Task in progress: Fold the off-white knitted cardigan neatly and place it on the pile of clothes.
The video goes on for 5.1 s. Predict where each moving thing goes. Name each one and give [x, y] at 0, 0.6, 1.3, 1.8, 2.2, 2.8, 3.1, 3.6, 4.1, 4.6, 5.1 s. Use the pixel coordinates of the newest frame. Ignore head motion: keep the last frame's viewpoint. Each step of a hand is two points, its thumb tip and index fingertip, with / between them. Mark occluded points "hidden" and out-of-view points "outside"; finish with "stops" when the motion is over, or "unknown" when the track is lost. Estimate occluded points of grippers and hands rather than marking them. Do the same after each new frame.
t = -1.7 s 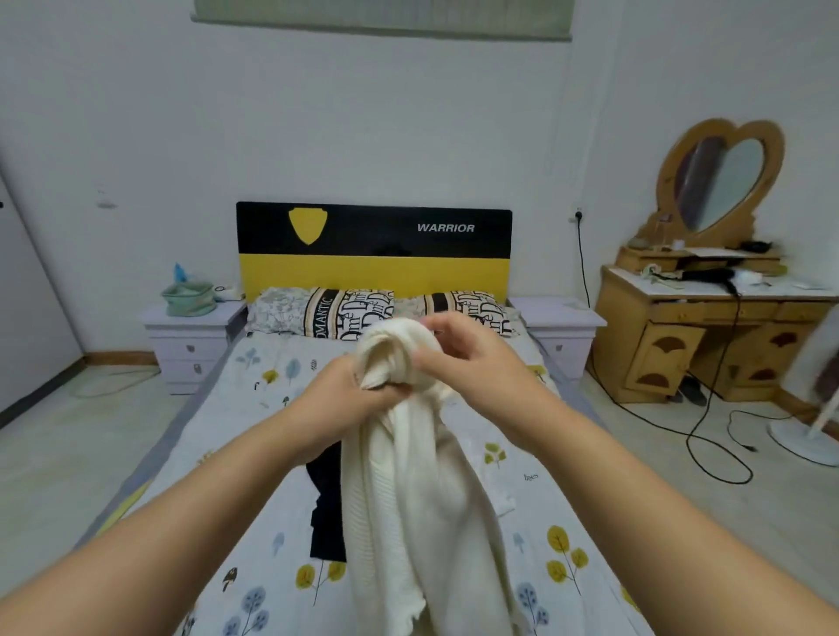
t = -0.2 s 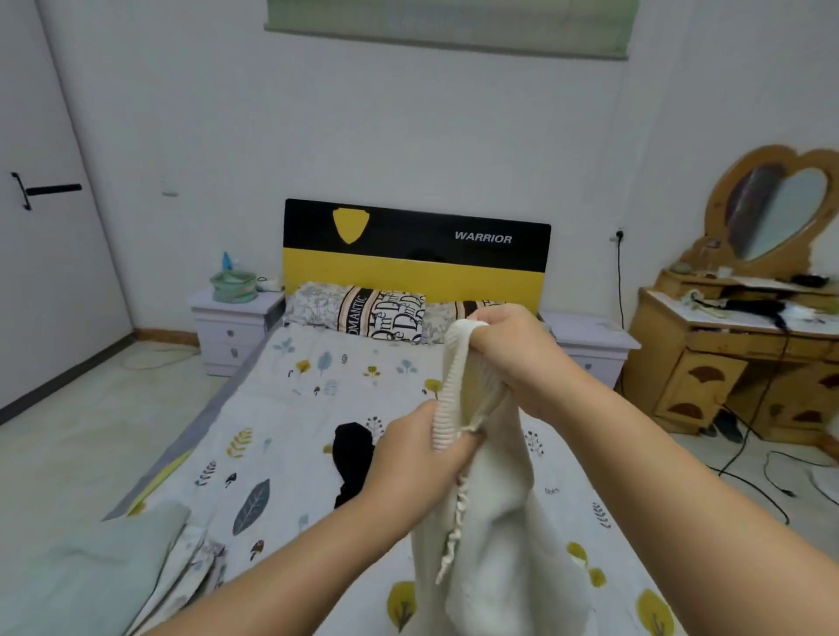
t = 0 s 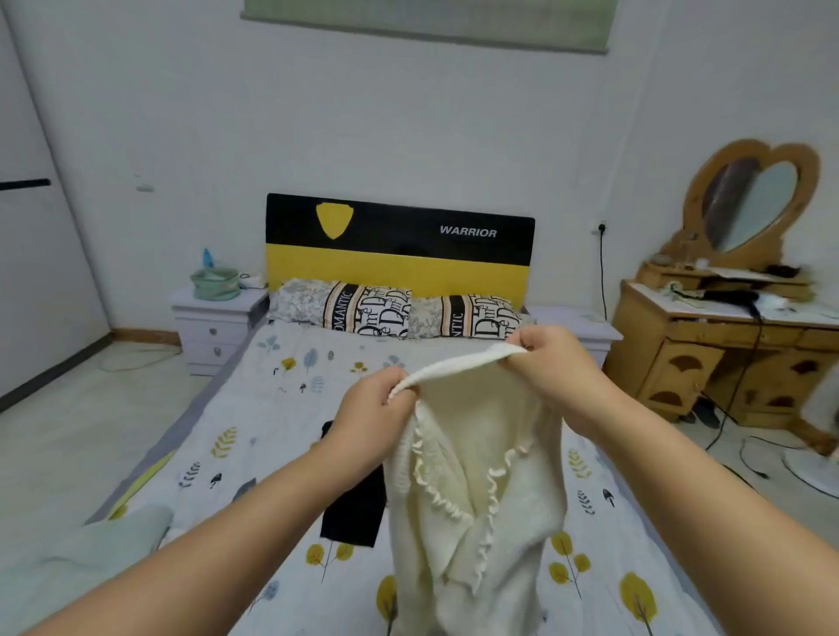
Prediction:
off-white knitted cardigan: [472, 505] [394, 550] [412, 618] outside outside outside outside outside outside outside outside
left hand: [409, 386]/[410, 405] [329, 419]/[326, 397] [330, 470]/[307, 466] [411, 459]/[389, 468] [308, 433]/[282, 446] [187, 565]/[162, 580] [59, 525]/[46, 553] [144, 475]/[80, 495] [308, 582]/[295, 581] [327, 509]/[327, 507] [369, 597]/[355, 567]
right hand: [493, 350]/[500, 365] [558, 460]/[571, 458] [660, 437]/[661, 445] outside/[412, 539] [493, 515]/[514, 528] [566, 521]/[589, 541] [622, 562]/[651, 616] [642, 532]/[659, 549] [502, 595]/[506, 607] [457, 517]/[470, 520] [435, 595]/[443, 562]

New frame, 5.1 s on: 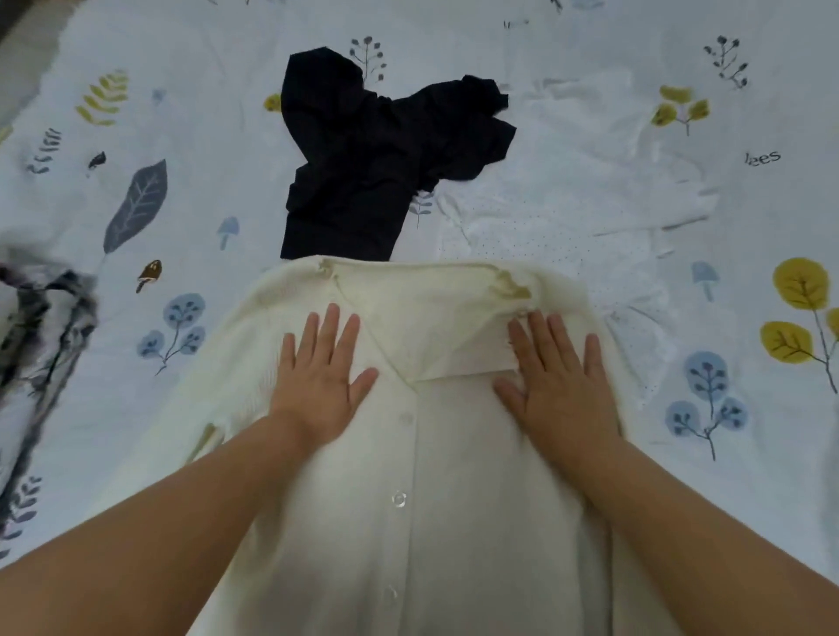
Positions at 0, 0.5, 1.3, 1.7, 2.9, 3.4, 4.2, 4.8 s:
off-white knitted cardigan: [413, 485] [418, 502] [466, 507] [486, 517] [426, 524] [389, 520] [400, 500] [405, 506]
left hand: [371, 364]/[345, 314] [471, 367]/[484, 321] [610, 338]/[615, 335] [601, 277]/[598, 283] [528, 283]/[535, 261] [451, 344]/[443, 354] [346, 419]/[320, 442] [286, 515]/[258, 519]
right hand: [502, 374]/[524, 315] [638, 495]/[655, 498] [714, 543]/[734, 546] outside unknown

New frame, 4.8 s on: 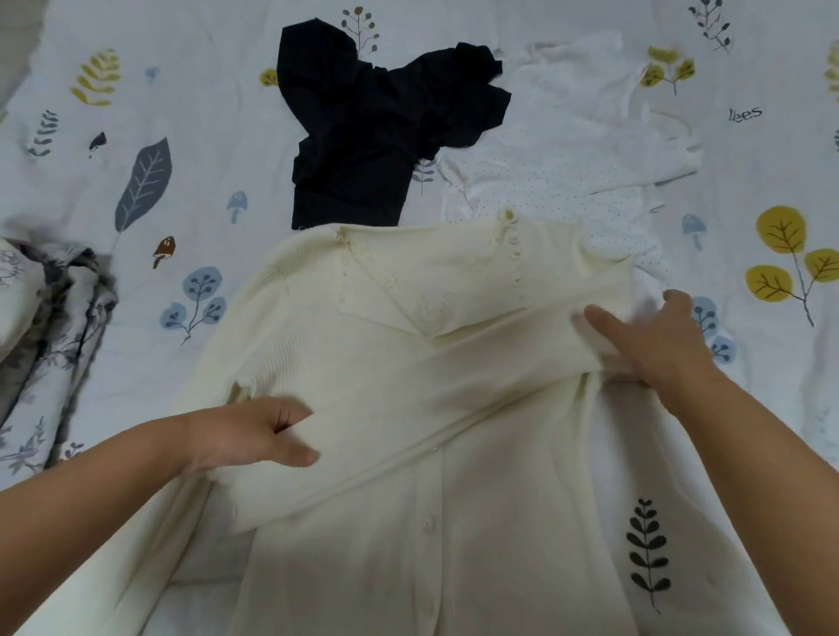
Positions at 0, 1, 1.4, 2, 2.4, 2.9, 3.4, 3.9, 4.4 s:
off-white knitted cardigan: [430, 446] [434, 471] [429, 484] [427, 484] [422, 481] [355, 527] [426, 476] [433, 454] [432, 454]
left hand: [321, 460]/[298, 462] [302, 511]/[308, 501] [294, 527]/[288, 525] [300, 576]/[282, 583] [98, 510]/[89, 490] [151, 508]/[110, 520] [242, 348]/[279, 322] [304, 302]/[302, 309] [293, 273]/[293, 279]
right hand: [581, 306]/[647, 293] [572, 489]/[600, 479] [598, 560]/[619, 528] [468, 461]/[519, 437] [368, 477]/[401, 412] [76, 573]/[116, 537] [445, 500]/[416, 486] [440, 463]/[485, 420] [552, 570]/[548, 568]

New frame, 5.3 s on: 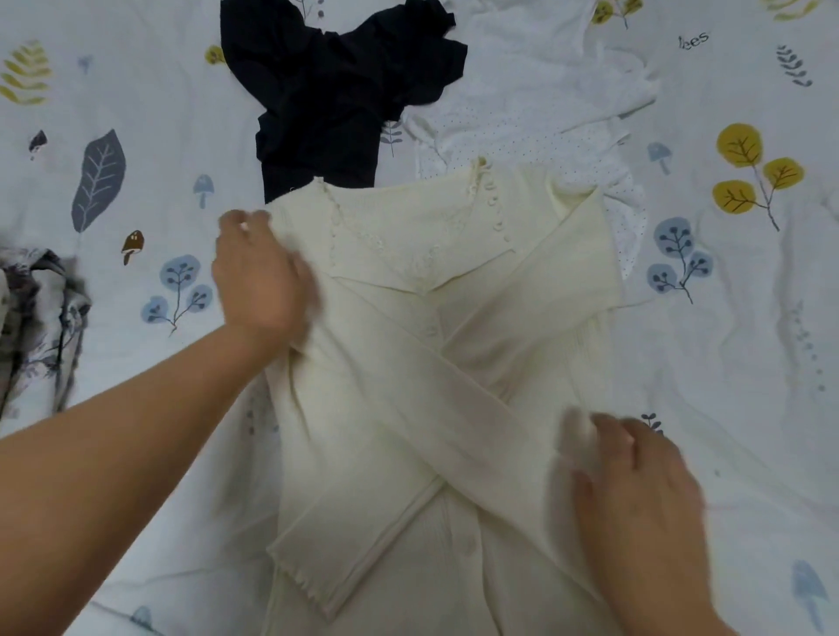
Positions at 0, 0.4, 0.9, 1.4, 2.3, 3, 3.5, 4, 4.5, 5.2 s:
off-white knitted cardigan: [439, 400] [442, 414] [442, 414] [442, 414] [449, 393] [432, 278] [430, 278] [430, 278] [430, 278] [374, 247]
left hand: [287, 256]/[257, 221] [404, 355]/[373, 293] [365, 396]/[335, 329] outside/[376, 610] [296, 568]/[333, 539] [279, 207]/[277, 184] [282, 190]/[243, 150] [369, 258]/[347, 214] [418, 318]/[406, 269] [387, 150]/[420, 174]
right hand: [588, 484]/[605, 427] [502, 478]/[510, 439] [593, 538]/[592, 482] outside/[590, 559] [652, 565]/[622, 522] [568, 136]/[567, 149] [543, 171]/[585, 108] [485, 242]/[503, 192] [527, 287]/[551, 237] [415, 289]/[404, 250]

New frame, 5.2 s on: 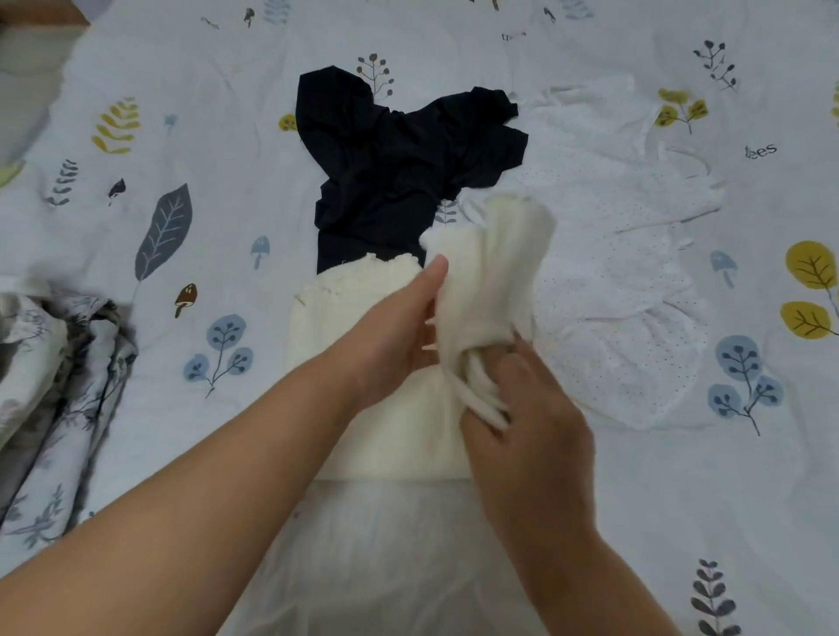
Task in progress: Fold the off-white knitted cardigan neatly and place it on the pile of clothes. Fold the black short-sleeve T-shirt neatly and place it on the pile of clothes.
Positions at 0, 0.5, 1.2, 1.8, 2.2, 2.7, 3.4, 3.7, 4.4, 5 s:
off-white knitted cardigan: [426, 348] [379, 362] [376, 360] [377, 368] [331, 402] outside outside outside stops
left hand: [454, 262]/[480, 278] [343, 321]/[327, 296] [376, 330]/[379, 286] [333, 367]/[313, 349] [246, 389]/[254, 336] unknown
right hand: [468, 409]/[461, 367] [280, 455]/[287, 410] [351, 392]/[392, 328] [401, 358]/[422, 344] [356, 385]/[373, 345] outside outside outside outside outside

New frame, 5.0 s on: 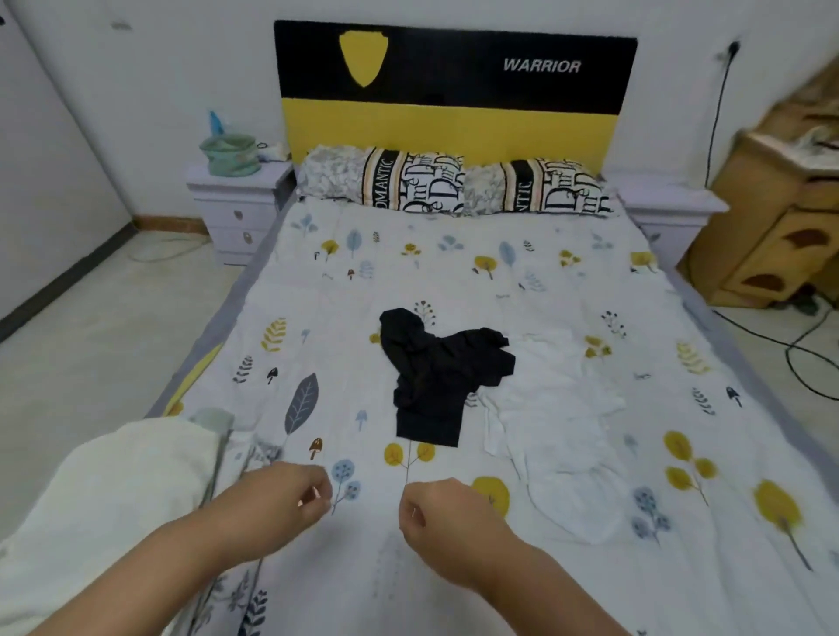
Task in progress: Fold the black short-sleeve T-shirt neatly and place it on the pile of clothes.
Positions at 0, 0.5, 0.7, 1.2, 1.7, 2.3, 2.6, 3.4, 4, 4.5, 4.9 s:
black short-sleeve T-shirt: [439, 374] [439, 374] [439, 374] [441, 373] [508, 375] [558, 340] [662, 307] outside [660, 382] outside [676, 390]
left hand: [334, 491]/[332, 504] [497, 455]/[496, 459] [492, 449]/[490, 448] [442, 438]/[443, 406] [524, 373]/[542, 393] [465, 139]/[488, 146] outside unknown
right hand: [409, 501]/[408, 512] [604, 481]/[597, 491] [604, 473]/[594, 478] [548, 469]/[549, 440] [513, 457]/[537, 410] [626, 342]/[629, 319] outside unknown

